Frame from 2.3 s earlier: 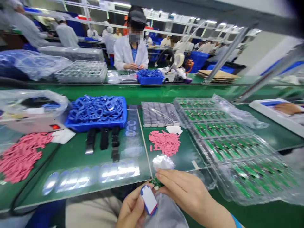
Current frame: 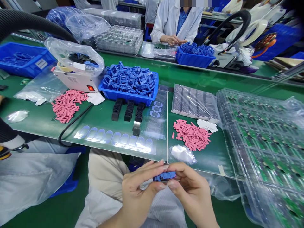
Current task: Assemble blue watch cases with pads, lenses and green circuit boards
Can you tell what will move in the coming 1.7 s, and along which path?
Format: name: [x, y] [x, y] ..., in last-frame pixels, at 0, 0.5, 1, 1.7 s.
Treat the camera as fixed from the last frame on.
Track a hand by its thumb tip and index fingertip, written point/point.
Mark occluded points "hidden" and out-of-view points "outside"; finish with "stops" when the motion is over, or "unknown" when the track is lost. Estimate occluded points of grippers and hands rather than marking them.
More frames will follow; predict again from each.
green circuit board: [164, 179] [167, 185] [165, 178] [163, 171]
blue watch case: [164, 176] [167, 181] [170, 184] [163, 166]
left hand: [165, 179]/[165, 168] [163, 185]/[166, 171] [163, 187]/[174, 173] [157, 166]/[165, 158]
right hand: [167, 179]/[165, 173] [172, 186]/[167, 178] [171, 187]/[170, 182] [168, 169]/[166, 163]

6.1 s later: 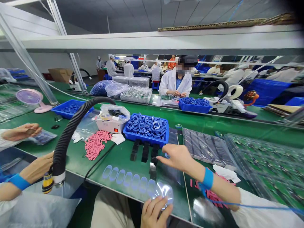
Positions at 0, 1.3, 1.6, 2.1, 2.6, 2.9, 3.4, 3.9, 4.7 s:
dark glass display lens: hidden outside outside outside outside outside outside outside [178, 227]
left hand: [162, 210]/[173, 206] outside outside outside outside outside outside outside [177, 222]/[182, 215]
right hand: [158, 155]/[165, 153] outside outside outside outside outside outside outside outside/[195, 207]

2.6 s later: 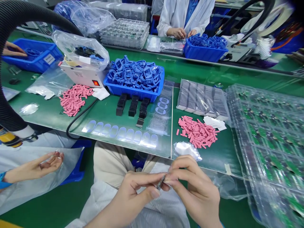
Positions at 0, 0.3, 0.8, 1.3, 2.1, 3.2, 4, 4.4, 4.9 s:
dark glass display lens: [161, 183] [163, 183] [165, 186] [166, 185] [153, 168] [165, 181] [164, 184] [166, 186] [148, 161]
left hand: [162, 190]/[170, 172] [164, 191]/[170, 171] [167, 197]/[173, 175] [169, 194]/[172, 175] [152, 166]/[159, 158] [168, 195]/[173, 172] [170, 199]/[172, 174] [172, 206]/[172, 176] [152, 167]/[155, 157]
right hand: [168, 174]/[166, 180] [172, 177]/[169, 182] [172, 177]/[171, 183] [175, 182]/[172, 188] [175, 166]/[174, 152] [174, 173]/[170, 178] [175, 174]/[170, 179] [173, 175]/[170, 180] [188, 154]/[188, 157]

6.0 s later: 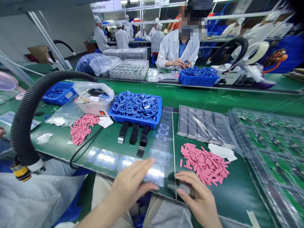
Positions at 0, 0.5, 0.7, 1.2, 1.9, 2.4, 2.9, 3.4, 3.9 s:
dark glass display lens: [174, 186] [180, 184] [179, 184] [181, 183] outside [150, 226] [150, 220] [140, 217] [141, 226]
blue watch case: hidden hidden hidden [155, 174] outside [149, 226] [150, 220] [140, 217] [141, 226]
left hand: [157, 187]/[157, 162] [141, 109]/[137, 111] [138, 109]/[135, 112] [160, 181]/[151, 162] outside [135, 217]/[156, 203] [135, 217]/[151, 197] [134, 222]/[145, 204] outside/[146, 212]
right hand: [176, 186]/[175, 180] [181, 186]/[179, 181] [179, 186]/[178, 180] [185, 190]/[184, 182] outside/[172, 218] outside/[152, 213] outside/[156, 209] [208, 160]/[210, 158] [211, 147]/[216, 150]

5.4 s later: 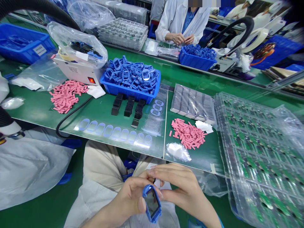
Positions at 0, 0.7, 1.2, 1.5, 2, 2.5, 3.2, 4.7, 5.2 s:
dark glass display lens: [152, 203] [143, 182] [126, 188] [63, 208] outside [44, 152] [51, 155] [102, 172] [102, 171]
blue watch case: [152, 203] [143, 182] [126, 188] [64, 208] outside [45, 152] [51, 155] [102, 172] [102, 172]
white rectangular pad: [153, 180] [150, 170] [144, 172] [107, 178] [47, 147] [61, 147] [48, 178] [141, 160] [124, 174]
left hand: [144, 203]/[162, 200] [137, 180]/[152, 178] [117, 184]/[138, 184] unknown
right hand: [154, 197]/[150, 175] [179, 157]/[177, 154] [156, 165]/[151, 175] [109, 179]/[103, 176] [47, 145]/[43, 149] [59, 146]/[56, 149] [47, 176]/[46, 175] [149, 160]/[135, 155] [127, 185]/[127, 170]

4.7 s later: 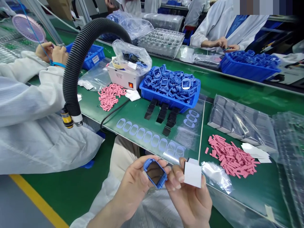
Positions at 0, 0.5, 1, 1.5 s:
blue watch case: [155, 174] [156, 173] [159, 173] [161, 172]
white rectangular pad: [192, 174] [177, 183] [161, 174] [162, 172]
left hand: [147, 173]/[157, 160] [150, 177]/[156, 159] [156, 180]/[160, 161] [155, 174]/[162, 161]
right hand: [203, 176]/[183, 166] [179, 194]/[184, 180] [167, 182]/[162, 178] [170, 197]/[160, 178]

